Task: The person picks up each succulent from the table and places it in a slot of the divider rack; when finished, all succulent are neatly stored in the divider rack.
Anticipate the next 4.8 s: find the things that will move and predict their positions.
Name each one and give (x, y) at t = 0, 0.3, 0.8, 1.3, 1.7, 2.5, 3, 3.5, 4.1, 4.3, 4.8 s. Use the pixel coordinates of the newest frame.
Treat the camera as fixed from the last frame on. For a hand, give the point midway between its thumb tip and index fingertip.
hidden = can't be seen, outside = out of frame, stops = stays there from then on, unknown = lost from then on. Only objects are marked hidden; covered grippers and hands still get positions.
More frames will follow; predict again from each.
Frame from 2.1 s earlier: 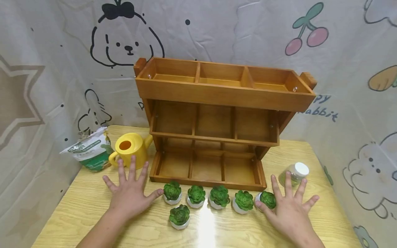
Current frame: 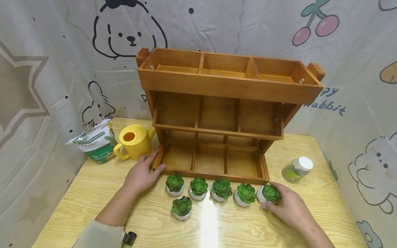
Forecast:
green succulent in white pot: (269, 194) (269, 195) (271, 191) (272, 183) (271, 175) (272, 159) (273, 147) (271, 136) (268, 125) (268, 123) (263, 123)
right hand: (263, 191) (263, 192) (266, 189) (267, 181) (265, 173) (268, 159) (269, 148) (269, 137) (264, 126) (263, 123) (259, 123)

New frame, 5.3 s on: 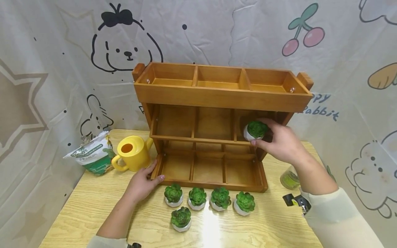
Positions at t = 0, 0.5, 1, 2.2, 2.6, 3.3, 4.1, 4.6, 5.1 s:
right hand: (253, 131) (254, 131) (261, 135) (270, 152) (266, 162) (251, 177) (243, 194) (240, 198) (238, 200)

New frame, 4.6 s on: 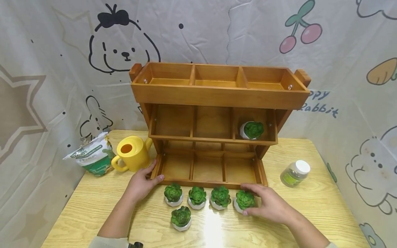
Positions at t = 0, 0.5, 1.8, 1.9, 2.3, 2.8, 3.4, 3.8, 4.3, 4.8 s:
green succulent in white pot: (244, 201) (245, 201) (245, 200) (245, 200) (244, 198) (242, 193) (237, 185) (233, 181) (226, 172) (224, 160)
right hand: (239, 196) (237, 199) (239, 197) (239, 197) (238, 195) (236, 189) (233, 182) (229, 179) (222, 170) (220, 159)

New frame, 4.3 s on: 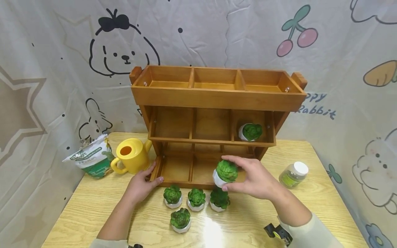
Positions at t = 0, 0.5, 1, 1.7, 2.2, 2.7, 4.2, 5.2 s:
green succulent in white pot: (225, 174) (223, 161) (220, 149) (216, 136) (212, 129) stops
right hand: (221, 171) (219, 160) (216, 148) (212, 135) (208, 128) (206, 127) (212, 129) (222, 142)

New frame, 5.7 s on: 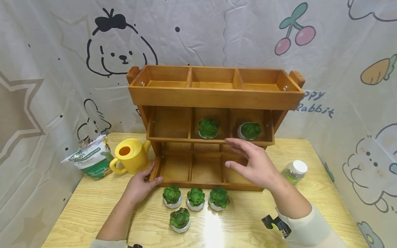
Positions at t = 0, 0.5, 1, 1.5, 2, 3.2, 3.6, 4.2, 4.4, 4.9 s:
green succulent in white pot: (218, 199) (218, 199) (218, 199) (218, 199) (218, 199) (217, 198) (217, 199) (217, 195) (216, 193) (213, 184)
right hand: (225, 151) (226, 162) (226, 174) (224, 186) (223, 194) (214, 196) (215, 196) (215, 192) (213, 190) (212, 183)

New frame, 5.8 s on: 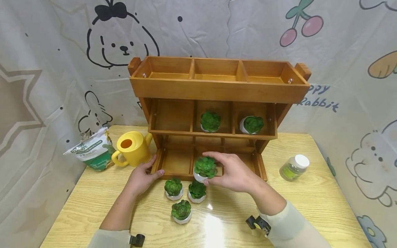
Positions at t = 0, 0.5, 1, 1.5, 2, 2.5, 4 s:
green succulent in white pot: (205, 169) (199, 162) (194, 155) (187, 148) (181, 142) (175, 134) (170, 119)
right hand: (203, 167) (198, 162) (193, 155) (186, 148) (181, 141) (175, 133) (169, 117)

